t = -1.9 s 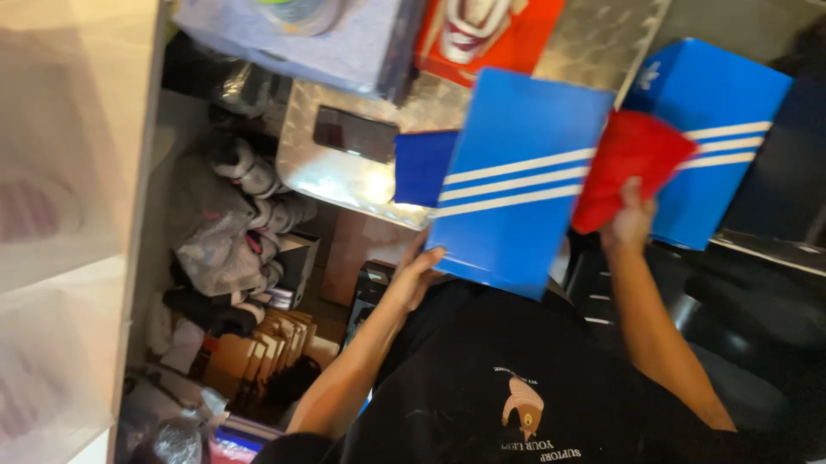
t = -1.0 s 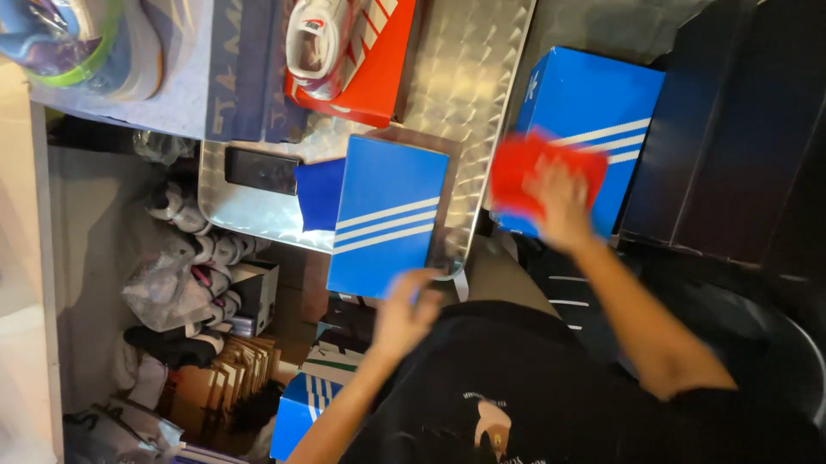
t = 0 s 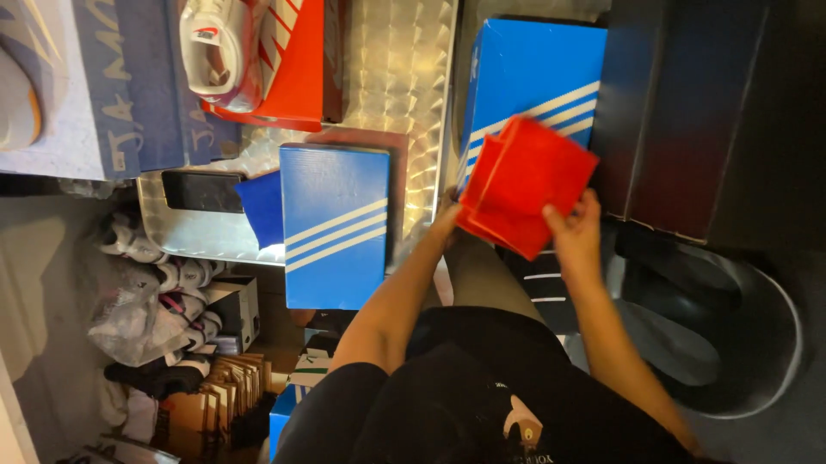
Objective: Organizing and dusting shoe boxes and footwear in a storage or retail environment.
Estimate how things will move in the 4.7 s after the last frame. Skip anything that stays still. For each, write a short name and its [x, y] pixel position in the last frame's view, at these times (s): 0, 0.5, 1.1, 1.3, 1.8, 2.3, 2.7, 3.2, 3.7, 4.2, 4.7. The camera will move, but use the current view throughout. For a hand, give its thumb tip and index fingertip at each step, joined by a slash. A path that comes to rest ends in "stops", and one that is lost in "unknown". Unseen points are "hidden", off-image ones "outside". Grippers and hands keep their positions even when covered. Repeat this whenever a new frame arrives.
small blue Adidas shoe box: [336, 228] [336, 228] [336, 228] [336, 228] [335, 226] [348, 187] [343, 209] [334, 155] [357, 2] [362, 15] outside
large blue Adidas shoe box: [536, 97] [536, 97] [497, 91] [467, 51] [419, 9] [394, 102] stops
red cloth: [527, 184] [548, 70] [586, 89] [564, 23] outside [301, 279] [279, 242] [416, 116] outside outside [501, 188]
left hand: [482, 198]/[461, 184] [482, 193]/[467, 180] [435, 176]/[412, 173] [418, 135]/[404, 143] [302, 272]/[245, 275] [319, 273]/[337, 259] [318, 288]/[324, 279] [316, 237]/[326, 230] [343, 93]/[327, 120] [359, 90]/[305, 93] [382, 131]/[318, 119]
right hand: [545, 211]/[579, 191] [511, 138]/[525, 87] [558, 143]/[584, 117] [535, 72]/[558, 59] [458, 53]/[486, 15] [325, 276]/[299, 255] [322, 265]/[292, 249] [437, 183]/[441, 143] [421, 33]/outside outside [500, 196]/[509, 183]

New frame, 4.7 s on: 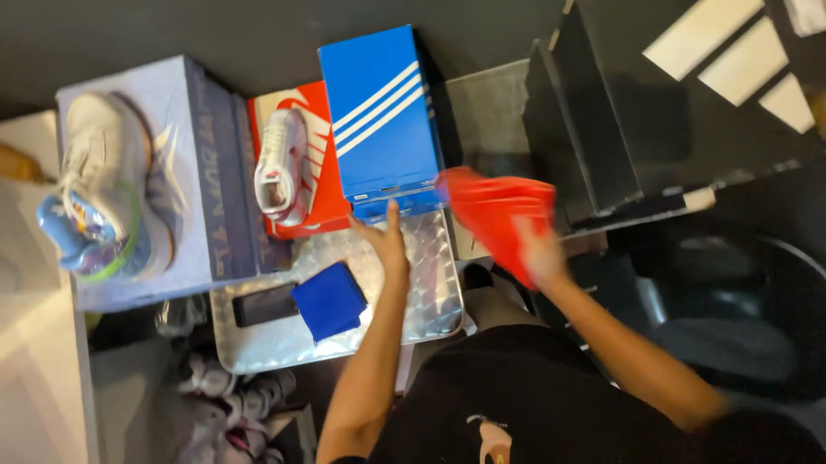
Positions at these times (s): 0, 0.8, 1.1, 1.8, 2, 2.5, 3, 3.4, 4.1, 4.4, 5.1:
red cloth: [501, 217] [721, 210] [788, 208] [709, 236] [681, 251] [658, 255] [654, 259] [649, 267] [428, 283] [482, 315] [542, 341]
left hand: [404, 205]/[356, 214] [523, 241]/[521, 233] [532, 207]/[525, 211] [552, 185]/[564, 202] [550, 177]/[560, 189] [587, 163]/[582, 191] [580, 165]/[577, 192] [556, 227]/[548, 230] [460, 324]/[443, 303] [388, 323]/[383, 308] [326, 328]/[311, 329]
right hand: [501, 221]/[506, 213] [749, 126]/[754, 112] [780, 215]/[798, 212] [721, 265]/[723, 266] [724, 256]/[723, 219] [702, 244]/[692, 230] [684, 244]/[678, 238] [654, 255]/[677, 250] [479, 308]/[483, 284] [487, 316]/[483, 302] [541, 342]/[556, 325]

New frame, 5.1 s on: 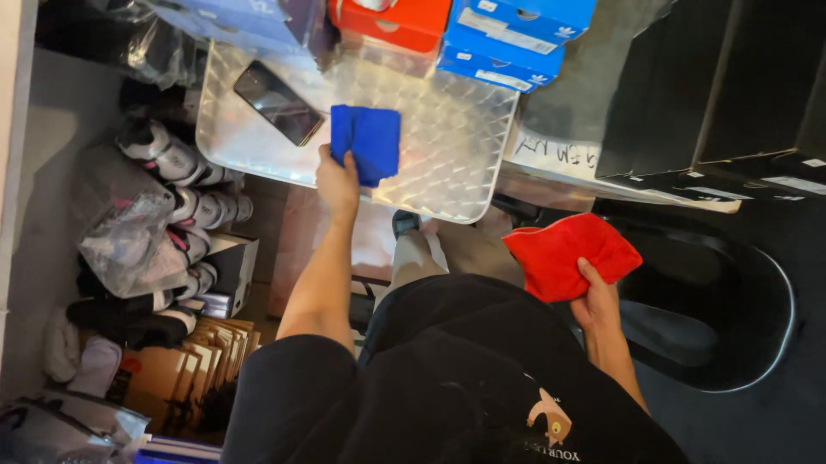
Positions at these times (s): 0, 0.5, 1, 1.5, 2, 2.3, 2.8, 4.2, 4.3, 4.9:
red cloth: [572, 255] [593, 241] [588, 245] [572, 124] [464, 136] [372, 131] [371, 109] outside outside outside
blue cloth: [366, 142] [525, 196] [610, 16] [602, 15] stops
black smartphone: [279, 103] [279, 103] [279, 103] [279, 103] [265, 97] [234, 135] [229, 115] [262, 107] stops
left hand: [350, 155]/[333, 150] [513, 181]/[495, 170] [605, 39]/[584, 13] [385, 130]/[357, 123] [312, 111]/[260, 107] [279, 150]/[232, 157] [267, 117]/[230, 141] [512, 148]/[513, 148] [635, 144]/[624, 126] [796, 148]/[706, 120]
right hand: [574, 255]/[590, 247] [588, 246]/[603, 239] [593, 263]/[599, 249] [543, 169]/[574, 143] [453, 181]/[451, 138] [348, 168]/[365, 135] [382, 155]/[358, 123] [798, 269]/[810, 274] outside outside

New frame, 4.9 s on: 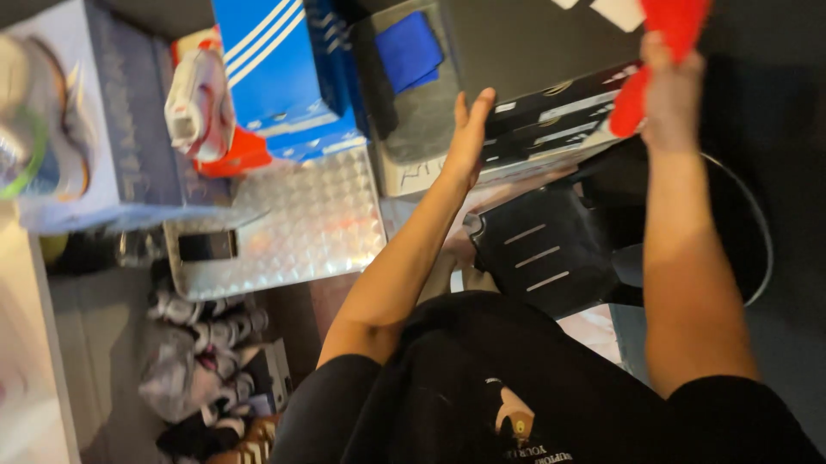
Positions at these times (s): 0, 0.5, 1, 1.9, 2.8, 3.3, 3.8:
red cloth: [665, 39] [617, 222] [683, 181] [660, 250] [243, 48] [241, 45] [249, 83]
black plastic chair: [613, 245] [613, 245] [623, 255] [595, 281] outside stops
left hand: [484, 90]/[458, 94] [437, 199]/[437, 205] [420, 234]/[422, 236] [368, 263]/[373, 259] [264, 115]/[250, 117] [256, 110]/[255, 109] [269, 112]/[260, 111]
right hand: [654, 38]/[653, 46] [636, 205]/[658, 203] [706, 217]/[707, 185] [652, 269]/[659, 264] [267, 74]/[222, 44] [262, 71]/[235, 39] [253, 104]/[250, 85]

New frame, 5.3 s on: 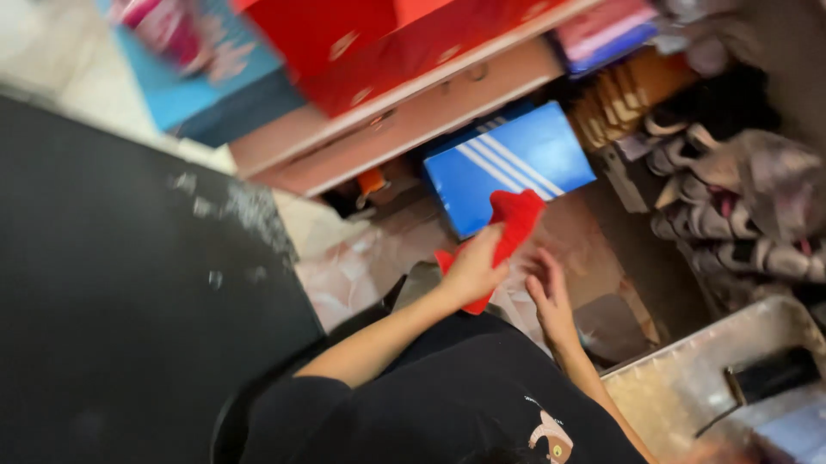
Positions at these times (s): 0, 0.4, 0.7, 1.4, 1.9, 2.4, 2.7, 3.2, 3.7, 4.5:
red cloth: [501, 238] [488, 281] [499, 266] [295, 31] outside outside [191, 64] [171, 41] [188, 75] outside
pink and white sneaker: [165, 28] [151, 18] [140, 10] outside outside outside outside outside outside [57, 12]
left hand: [514, 264]/[513, 229] [514, 337]/[518, 303] [414, 277]/[418, 255] [186, 27]/outside [80, 29]/outside outside outside outside outside [75, 65]/[34, 27]
right hand: [520, 271]/[537, 245] [515, 270]/[500, 275] [504, 259]/[507, 257] [278, 121]/[261, 99] [172, 25]/outside outside [196, 61]/[205, 51] [186, 88]/[139, 23] [206, 111]/[160, 73] outside

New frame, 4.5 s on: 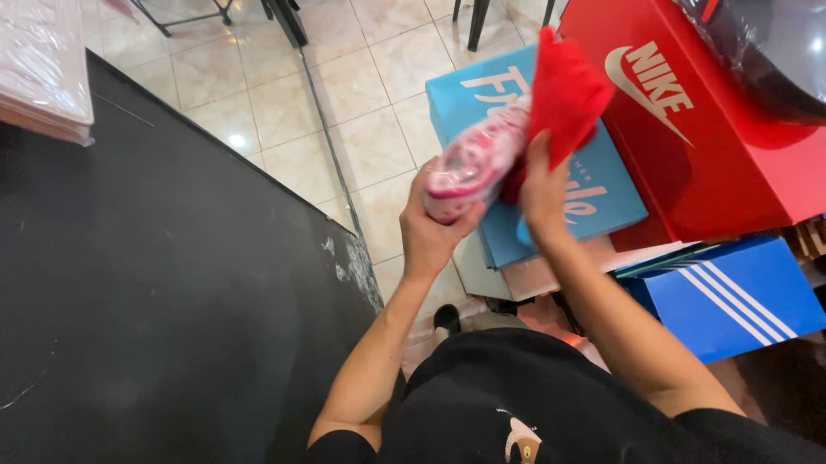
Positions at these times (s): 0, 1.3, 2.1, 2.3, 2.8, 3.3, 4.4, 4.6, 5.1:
red cloth: [564, 101] [483, 171] [504, 65] [554, 154] [612, 313] [798, 198] [785, 130] [668, 148] outside
pink and white sneaker: [480, 157] [481, 208] [406, 211] [445, 171] [546, 131] [655, 164] stops
plastic-wrapped black slide sandal: [761, 52] [761, 52] [761, 52] [761, 52] [761, 52] [761, 52] outside [572, 59] [506, 116]
left hand: [478, 207]/[434, 162] [494, 242]/[441, 192] [398, 267]/[385, 255] [427, 231]/[399, 207] [554, 194]/[503, 157] [774, 129]/outside [635, 265]/[607, 187] [579, 235]/[561, 186] [531, 222]/[509, 158]
right hand: [532, 141]/[541, 122] [511, 205]/[482, 170] [469, 112]/[471, 69] [523, 203]/[499, 162] [657, 321]/[641, 313] outside [702, 275]/[692, 201] [743, 192]/[735, 157] outside

